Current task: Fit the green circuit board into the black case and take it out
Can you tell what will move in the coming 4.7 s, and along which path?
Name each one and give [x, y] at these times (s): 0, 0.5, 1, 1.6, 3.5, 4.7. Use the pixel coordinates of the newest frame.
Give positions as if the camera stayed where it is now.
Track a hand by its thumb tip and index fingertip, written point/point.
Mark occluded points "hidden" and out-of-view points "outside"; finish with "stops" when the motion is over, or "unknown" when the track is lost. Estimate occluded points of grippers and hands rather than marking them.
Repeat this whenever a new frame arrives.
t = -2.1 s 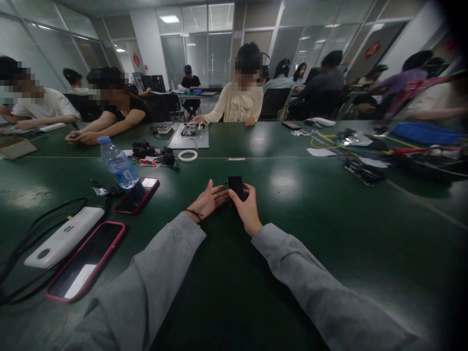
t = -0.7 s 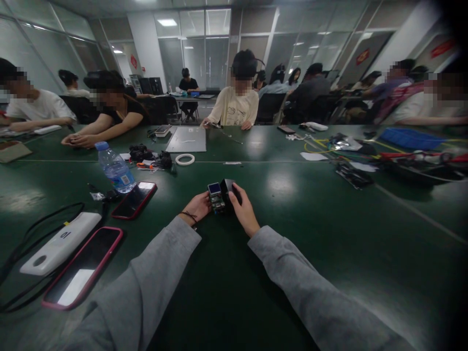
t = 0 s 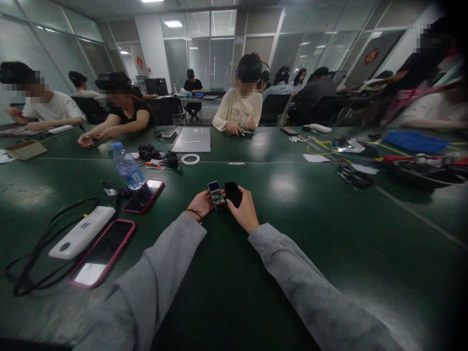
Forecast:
black case: [233, 194] [294, 208] [385, 230] [396, 237] hidden hidden
left hand: [211, 189]/[220, 188] [209, 188]/[217, 187] [209, 190]/[217, 188] [211, 186]/[217, 187] [210, 204]/[214, 201] [210, 206]/[215, 203]

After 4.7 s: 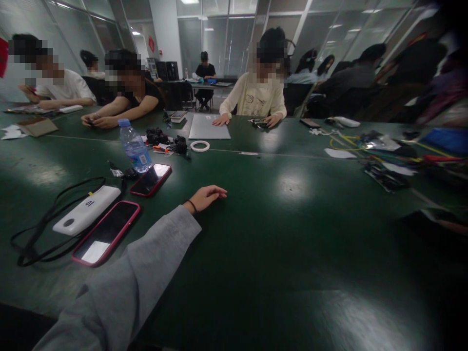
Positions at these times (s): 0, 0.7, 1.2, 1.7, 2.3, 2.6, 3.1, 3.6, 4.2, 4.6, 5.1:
green circuit board with small screen: hidden hidden [271, 178] [234, 195] [232, 195] [232, 196] [226, 190] stops
black case: hidden hidden [285, 186] [247, 201] [243, 200] [242, 200] [236, 194] stops
left hand: [220, 194]/[226, 192] [220, 196]/[226, 193] [221, 186]/[224, 185] [230, 198]/[226, 188] [228, 201]/[224, 186] [227, 202]/[224, 186] [225, 195]/[219, 180] [223, 194]/[217, 179] stops

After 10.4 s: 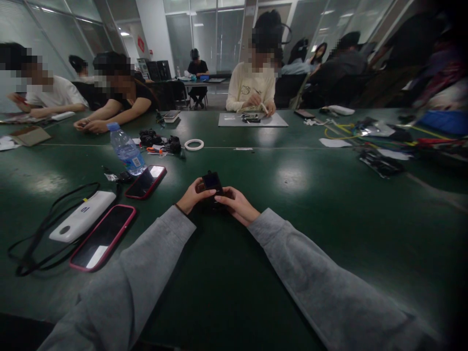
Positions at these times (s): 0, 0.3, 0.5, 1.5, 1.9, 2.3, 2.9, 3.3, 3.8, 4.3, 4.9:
black case: [214, 190] [211, 192] [212, 192] [212, 190] [212, 191] [215, 188] [222, 188] [225, 187] [229, 185] [224, 190] [220, 192]
left hand: [214, 191]/[211, 180] [215, 194]/[210, 183] [215, 194]/[210, 182] [214, 191]/[212, 182] [210, 185]/[212, 181] [208, 181]/[211, 183] [213, 184]/[214, 182] [214, 185]/[215, 186] [215, 189]/[214, 179] [216, 192]/[213, 179] [215, 194]/[213, 183]
right hand: [217, 198]/[220, 191] [215, 201]/[219, 194] [216, 201]/[220, 193] [216, 199]/[219, 192] [216, 198]/[219, 191] [220, 194]/[220, 190] [231, 181]/[219, 187] [233, 181]/[219, 187] [234, 183]/[219, 191] [230, 183]/[217, 189] [227, 185]/[216, 190]

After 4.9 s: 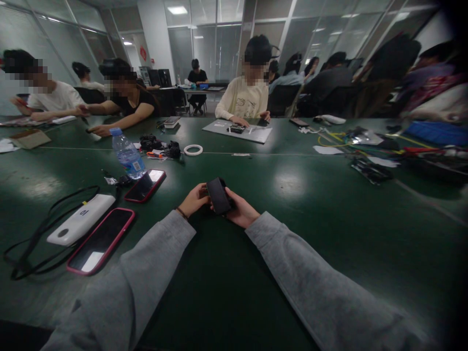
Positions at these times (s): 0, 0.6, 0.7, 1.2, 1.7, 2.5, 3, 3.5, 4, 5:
green circuit board with small screen: hidden hidden hidden [222, 197] [232, 177] [239, 188] [343, 186] hidden hidden [211, 203]
black case: [219, 196] [217, 197] [216, 197] [216, 196] [234, 185] [241, 191] [339, 189] [224, 200] [218, 200] [222, 194]
left hand: [214, 198]/[212, 187] [214, 198]/[212, 186] [214, 197]/[212, 187] [211, 194]/[211, 185] [209, 191]/[211, 184] [209, 192]/[211, 185] [208, 193]/[211, 186] [209, 187]/[232, 196] [205, 185]/[228, 196] [206, 186]/[226, 191]
right hand: [225, 189]/[215, 194] [224, 190]/[214, 194] [223, 191]/[214, 194] [223, 193]/[216, 195] [239, 193]/[234, 176] [246, 197]/[241, 185] [338, 191]/[354, 181] [225, 215]/[213, 208] [222, 222]/[208, 220] [229, 215]/[214, 213]

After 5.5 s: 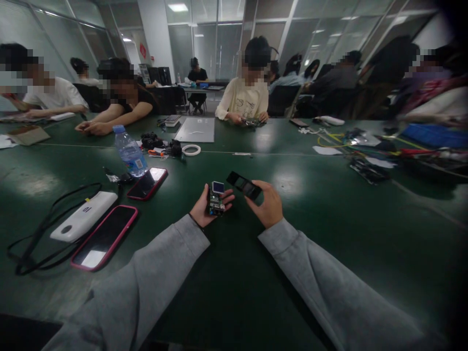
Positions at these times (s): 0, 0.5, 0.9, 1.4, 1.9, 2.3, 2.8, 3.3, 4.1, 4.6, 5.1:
green circuit board with small screen: [216, 198] [211, 195] [209, 194] [208, 193] [204, 192] [200, 191] [200, 194] [206, 182] [212, 177] stops
left hand: [209, 184]/[225, 188] [205, 182]/[220, 184] [203, 181]/[219, 182] [202, 180]/[217, 180] [198, 180]/[213, 179] [192, 182]/[207, 179] [188, 185]/[205, 183] [198, 171]/[213, 171] [204, 166]/[218, 167] stops
right hand: [249, 196]/[253, 182] [249, 197]/[256, 184] [247, 196]/[252, 184] [244, 198]/[247, 186] [258, 191]/[270, 174] [283, 192]/[299, 181] [261, 206]/[263, 193] [241, 202]/[250, 184] [247, 190]/[246, 177] [247, 182]/[252, 173] [250, 182]/[245, 183]

